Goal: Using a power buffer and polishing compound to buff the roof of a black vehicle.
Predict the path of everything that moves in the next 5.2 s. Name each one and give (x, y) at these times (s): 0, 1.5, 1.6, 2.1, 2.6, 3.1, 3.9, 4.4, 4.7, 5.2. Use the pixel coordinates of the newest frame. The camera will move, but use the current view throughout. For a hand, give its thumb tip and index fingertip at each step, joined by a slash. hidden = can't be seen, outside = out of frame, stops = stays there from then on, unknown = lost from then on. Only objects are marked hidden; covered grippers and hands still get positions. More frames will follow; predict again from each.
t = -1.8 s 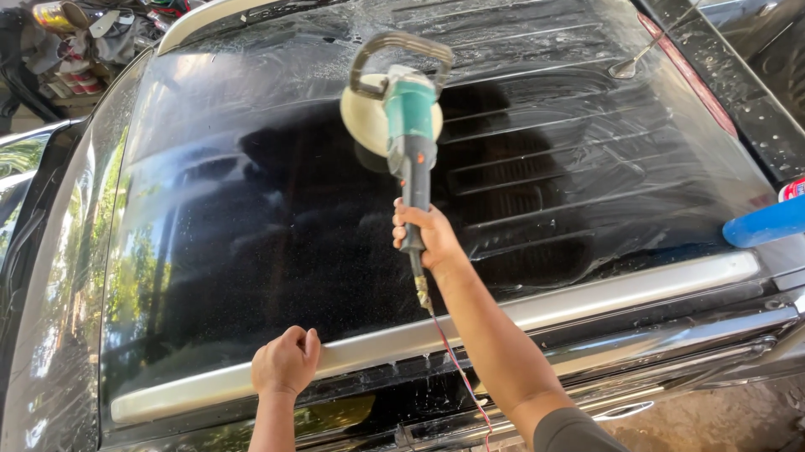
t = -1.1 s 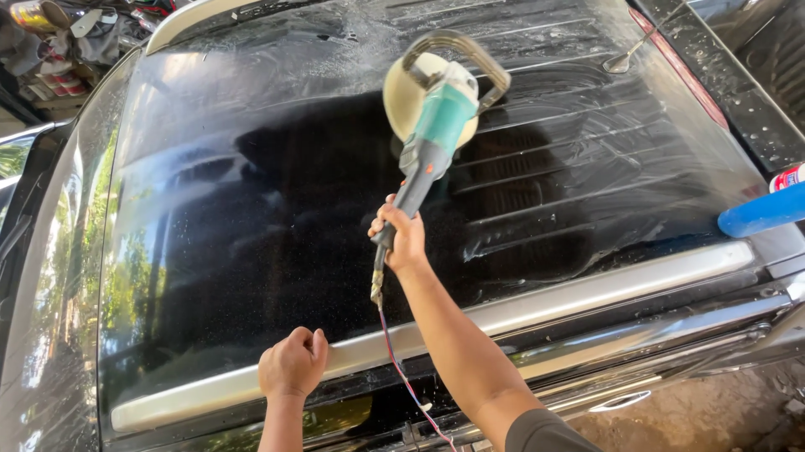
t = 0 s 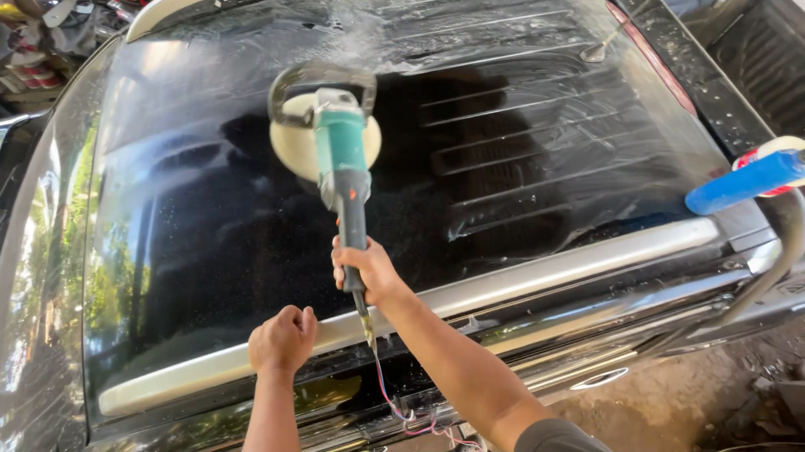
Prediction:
teal power buffer: (340, 148) (619, 201) (595, 211) (494, 252) (558, 253) (512, 276) (661, 266) (528, 284) (415, 310) (304, 350)
left hand: (308, 310)/(298, 329) (600, 261)/(575, 243) (576, 272)/(554, 246) (497, 324)/(462, 287) (546, 323)/(516, 284) (510, 350)/(481, 312) (640, 335)/(607, 293) (519, 361)/(496, 316) (416, 389)/(400, 349) (315, 433)/(304, 395)
right hand: (337, 253)/(338, 236) (527, 286)/(524, 282) (510, 298)/(508, 292) (440, 375)/(442, 358) (485, 362)/(485, 352) (455, 401)/(458, 382) (570, 357)/(567, 349) (460, 397)/(461, 383) (361, 441)/(368, 421) outside

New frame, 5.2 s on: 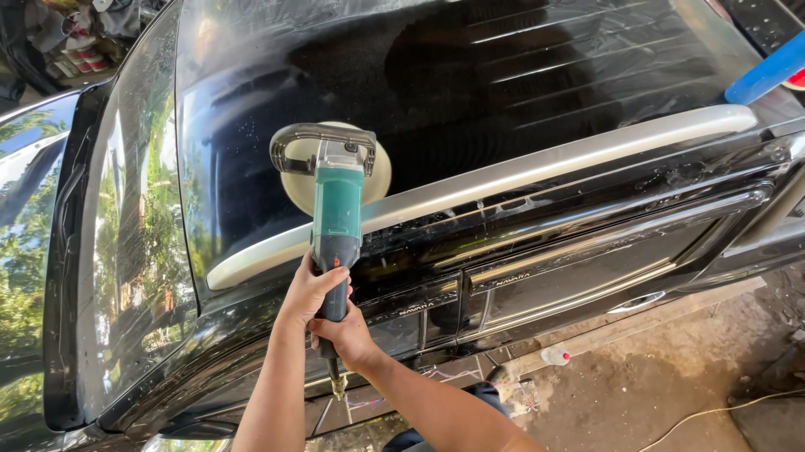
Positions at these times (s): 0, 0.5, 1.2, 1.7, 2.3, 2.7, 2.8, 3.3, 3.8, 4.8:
teal power buffer: (337, 207) (426, 208) (578, 159) (464, 173) (272, 206) (199, 236) (189, 238) (217, 228) (365, 188) (171, 243)
left hand: (347, 269)/(337, 250) (426, 273)/(412, 244) (564, 219)/(544, 200) (465, 235)/(449, 213) (286, 265)/(280, 247) (221, 291)/(219, 279) (212, 293)/(210, 281) (237, 284)/(230, 270) (362, 249)/(350, 225) (199, 297)/(195, 283)
right hand: (310, 323)/(315, 312) (382, 318)/(387, 304) (514, 252)/(510, 249) (424, 278)/(426, 271) (259, 323)/(265, 309) (207, 352)/(214, 338) (201, 355)/(209, 340) (221, 348)/(227, 336) (328, 298)/(333, 289) (198, 359)/(200, 345)

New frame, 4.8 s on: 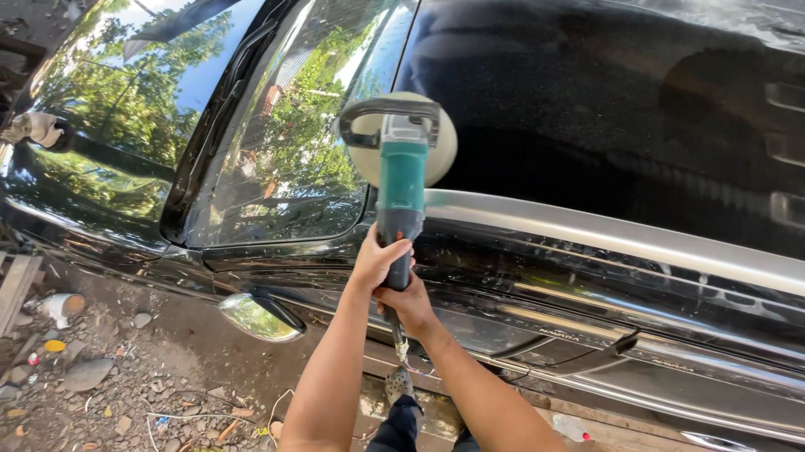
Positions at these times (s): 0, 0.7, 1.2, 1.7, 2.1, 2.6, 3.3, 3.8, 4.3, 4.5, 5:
teal power buffer: (402, 177) (410, 167) (564, 182) (709, 223) (683, 209) (517, 187) (434, 172) (387, 165) (372, 193) (367, 211) (367, 239)
left hand: (409, 243)/(400, 223) (422, 227)/(409, 217) (565, 245)/(540, 225) (697, 287)/(670, 268) (669, 277)/(644, 259) (510, 250)/(499, 232) (440, 232)/(432, 220) (382, 181)/(390, 189) (373, 205)/(374, 201) (369, 222)/(368, 216) (368, 250)/(369, 239)
right hand: (377, 293)/(381, 280) (392, 281)/(394, 273) (516, 292)/(516, 282) (630, 317)/(629, 313) (605, 306)/(604, 300) (462, 293)/(466, 283) (407, 282)/(410, 273) (381, 278)/(386, 265) (378, 312)/(378, 298) (375, 331)/(373, 316) (365, 359)/(367, 342)

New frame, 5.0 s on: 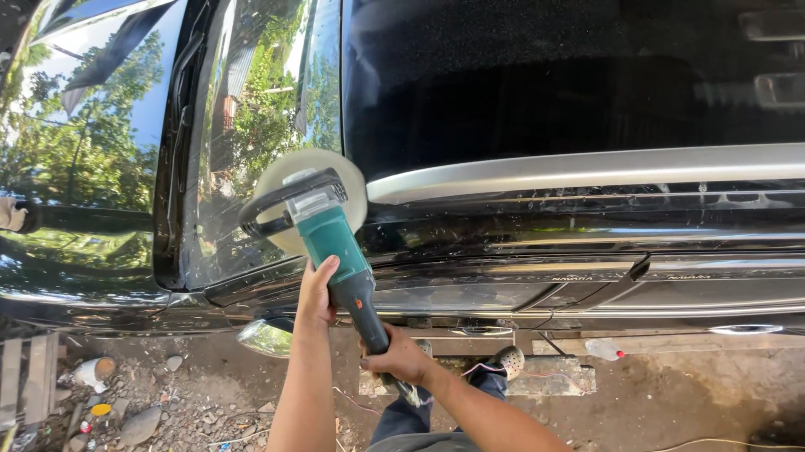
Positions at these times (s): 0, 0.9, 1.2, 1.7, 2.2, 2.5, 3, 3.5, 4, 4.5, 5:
teal power buffer: (331, 244) (287, 203) (285, 187) (386, 147) (353, 148) (308, 168) (401, 135) (451, 119) (342, 111) (344, 91) (481, 85)
left hand: (334, 256)/(334, 242) (289, 216)/(295, 205) (288, 199)/(296, 191) (383, 158)/(386, 149) (356, 161)/(364, 157) (310, 177)/(326, 173) (361, 164)/(367, 169) (369, 184)/(350, 209) (365, 194)/(348, 216) (367, 191)/(351, 213) (376, 195)/(358, 217)
right hand: (364, 365)/(364, 345) (325, 319)/(329, 304) (322, 303)/(326, 288) (377, 278)/(383, 262) (369, 276)/(375, 261) (346, 289)/(348, 271) (403, 265)/(405, 246) (454, 245)/(454, 231) (426, 198)/(421, 193) (410, 189)/(405, 178) (484, 218)/(484, 205)

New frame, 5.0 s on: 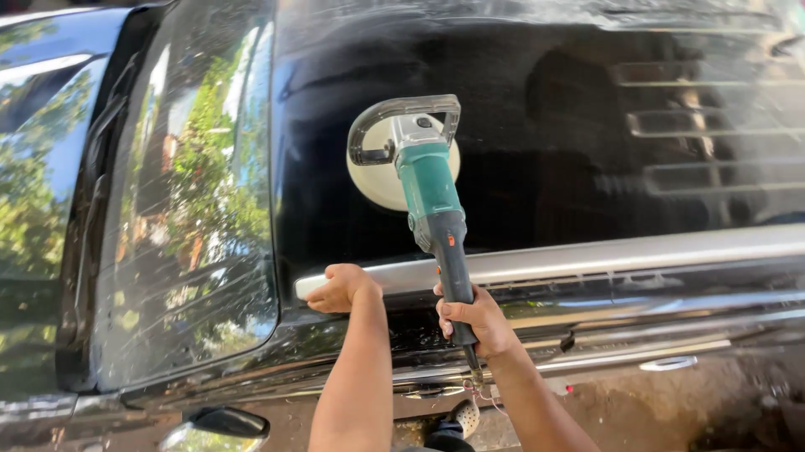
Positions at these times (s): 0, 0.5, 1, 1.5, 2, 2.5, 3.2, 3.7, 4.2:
teal power buffer: (428, 182) (570, 180) (458, 173) (275, 180) (324, 147) (459, 142) (469, 148) (288, 159) (223, 163)
left hand: (326, 275)/(308, 299) (327, 282)/(308, 300) (305, 280)/(287, 300) (308, 283)/(289, 304) (312, 284)/(292, 306) (305, 290)/(287, 308) (298, 288)/(283, 303) (296, 296)/(278, 320) (306, 302)/(286, 324)
right hand: (441, 308)/(439, 291) (528, 296)/(527, 281) (461, 292)/(459, 277) (340, 277)/(335, 264) (361, 257)/(356, 232) (456, 259)/(453, 245) (452, 253)/(453, 236) (329, 270)/(323, 247) (278, 260)/(277, 246)

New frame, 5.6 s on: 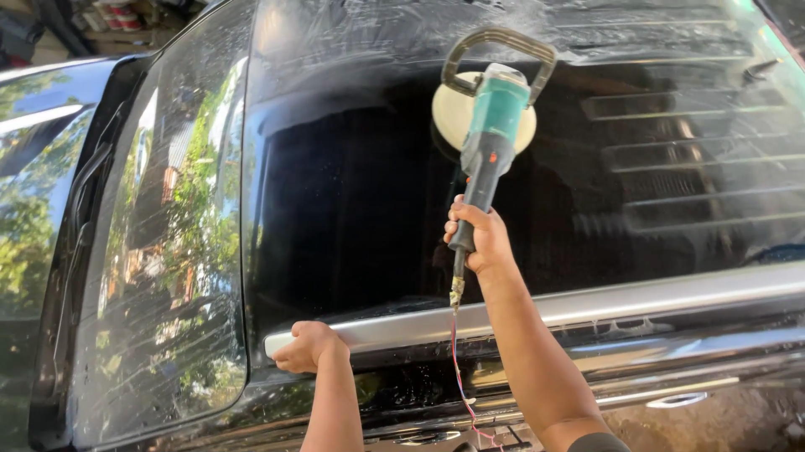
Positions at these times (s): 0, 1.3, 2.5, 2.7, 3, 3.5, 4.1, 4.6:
teal power buffer: (497, 113) (187, 228) (198, 128) (231, 113) (293, 102) (415, 90) (533, 71) (458, 69)
left hand: (294, 334)/(278, 355) (293, 326)/(264, 347) (296, 331)/(267, 351) (293, 332)/(265, 352) (287, 328)/(260, 346) (288, 330)/(257, 345) (299, 325)/(271, 340) (295, 315)/(267, 326)
right hand: (455, 208)/(457, 202) (273, 296)/(267, 287) (245, 210)/(246, 204) (270, 201)/(272, 198) (322, 195)/(322, 191) (417, 182)/(414, 178) (499, 158)/(498, 154) (464, 168)/(460, 164)

